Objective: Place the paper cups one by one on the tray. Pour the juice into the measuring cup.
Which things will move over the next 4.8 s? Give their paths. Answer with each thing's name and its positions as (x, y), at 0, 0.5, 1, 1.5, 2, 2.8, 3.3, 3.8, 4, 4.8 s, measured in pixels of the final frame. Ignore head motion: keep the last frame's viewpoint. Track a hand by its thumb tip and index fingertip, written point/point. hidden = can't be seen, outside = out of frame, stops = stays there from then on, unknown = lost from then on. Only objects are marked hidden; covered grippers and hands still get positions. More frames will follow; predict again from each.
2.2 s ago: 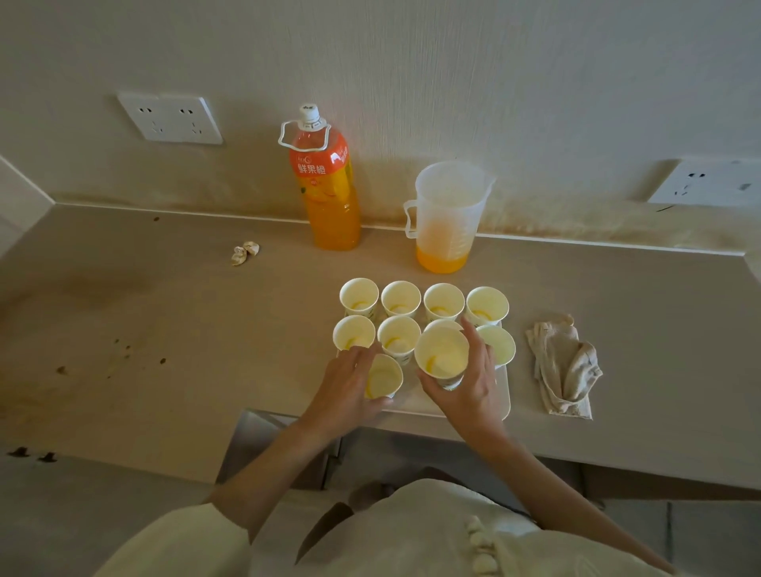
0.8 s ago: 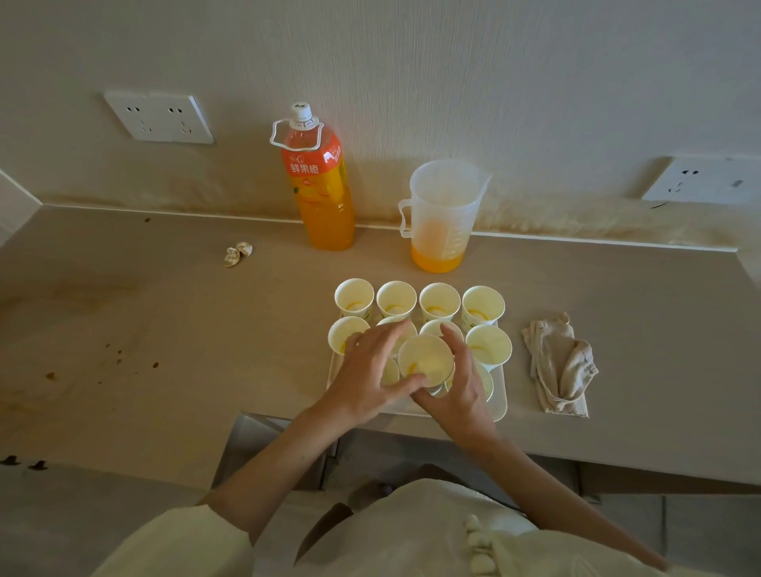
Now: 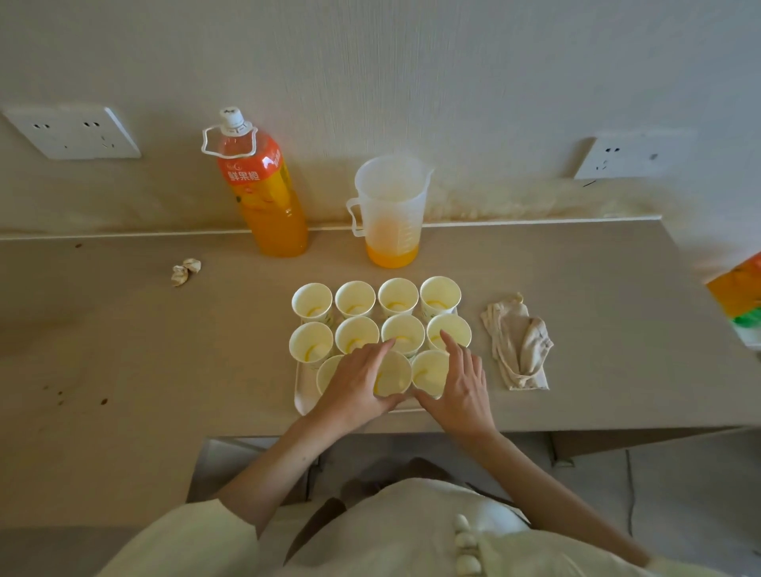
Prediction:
left hand: (408, 395)/(393, 335) (404, 395)/(392, 339) (402, 404)/(395, 343) (353, 404)/(344, 396) (341, 401)/(340, 400) (345, 401)/(339, 388) (368, 393)/(363, 379) (369, 324)/(362, 309) (354, 281)/(340, 269) (224, 110)/(224, 98)
right hand: (404, 390)/(440, 333) (409, 390)/(439, 334) (412, 390)/(445, 335) (406, 397)/(410, 370) (403, 398)/(406, 374) (409, 398)/(419, 364) (417, 398)/(430, 367) (425, 312)/(428, 292) (408, 270)/(409, 244) (238, 176)/(258, 131)

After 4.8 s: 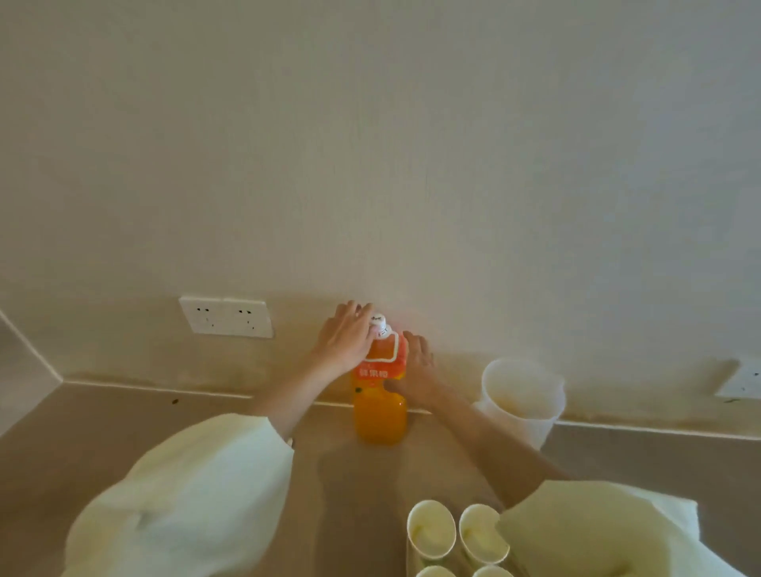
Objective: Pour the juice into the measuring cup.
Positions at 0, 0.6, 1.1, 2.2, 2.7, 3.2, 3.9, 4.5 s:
white bottle cap: (378, 321) (380, 319) hidden (381, 318) (378, 315) (381, 312) (364, 296) (343, 460)
left hand: (374, 319)/(372, 305) (389, 320)/(381, 311) (397, 320)/(375, 320) (378, 324)/(373, 322) (404, 301)/(372, 309) (379, 325)/(375, 315) (375, 297)/(373, 290) (354, 468)/(345, 455)
right hand: (373, 378)/(394, 332) (362, 366)/(386, 328) stops

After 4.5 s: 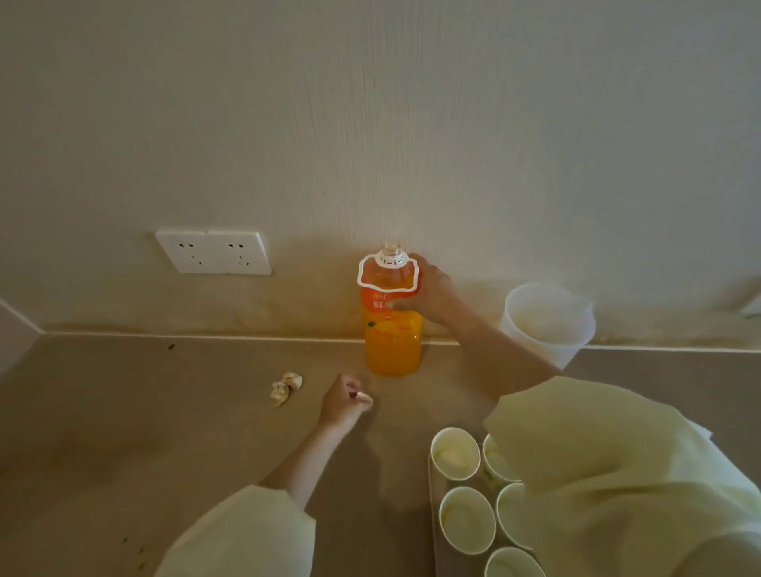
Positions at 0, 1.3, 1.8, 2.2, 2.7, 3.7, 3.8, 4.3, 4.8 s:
large orange juice bottle: (391, 314) (390, 315) (401, 325) (424, 319) (448, 308) (454, 343) (452, 344) (442, 350) (435, 347)
white bottle cap: (359, 395) (365, 428) stops
left hand: (371, 402)/(360, 391) (400, 336)/(371, 297) (417, 358)/(378, 319) (441, 346)/(400, 317) (456, 336)/(418, 299) (473, 368)/(470, 273) (471, 372)/(474, 278) (458, 375)/(467, 283) (446, 370)/(464, 282)
right hand: (379, 302)/(396, 263) (391, 293)/(376, 271) (400, 268)/(416, 273) (443, 251)/(463, 272) (476, 205)/(488, 224) (483, 309)/(496, 302) (483, 309)/(495, 309) (490, 291)/(494, 286) (495, 289)/(499, 290)

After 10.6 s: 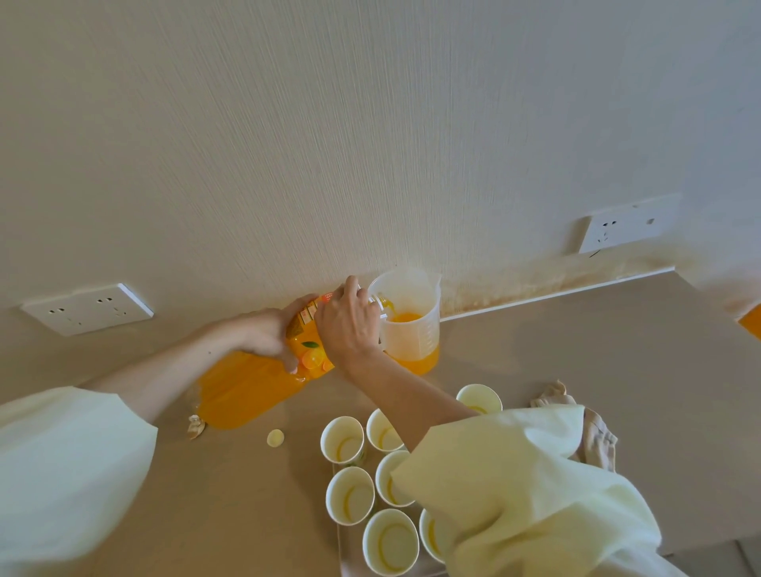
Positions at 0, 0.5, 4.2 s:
right hand: (331, 322)/(339, 324) (335, 305)/(339, 303) (332, 311)/(346, 314)

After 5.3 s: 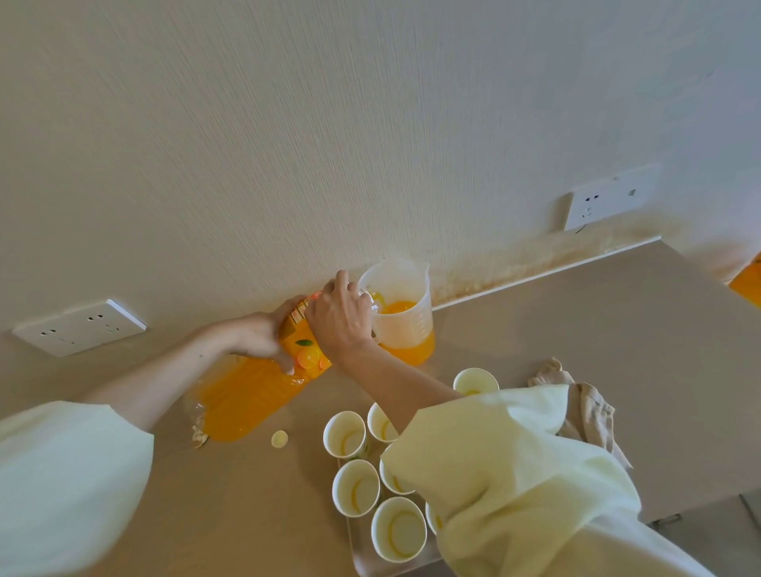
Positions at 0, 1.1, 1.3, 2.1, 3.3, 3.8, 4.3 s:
large orange juice bottle: (282, 363) (290, 351) (289, 342) (291, 339) (276, 344) stops
white bottle cap: (279, 439) (279, 439) (279, 439) (279, 439) (196, 286) (239, 285) (236, 282)
left hand: (295, 369)/(306, 293) (312, 368)/(279, 291) (308, 361)/(260, 293) (301, 365)/(275, 323) (209, 282)/(193, 277) (252, 285)/(239, 266) (256, 279)/(257, 264)
right hand: (322, 311)/(336, 310) (293, 303)/(289, 281) (284, 317)/(267, 287) (269, 340)/(290, 277) (256, 351)/(271, 286) stops

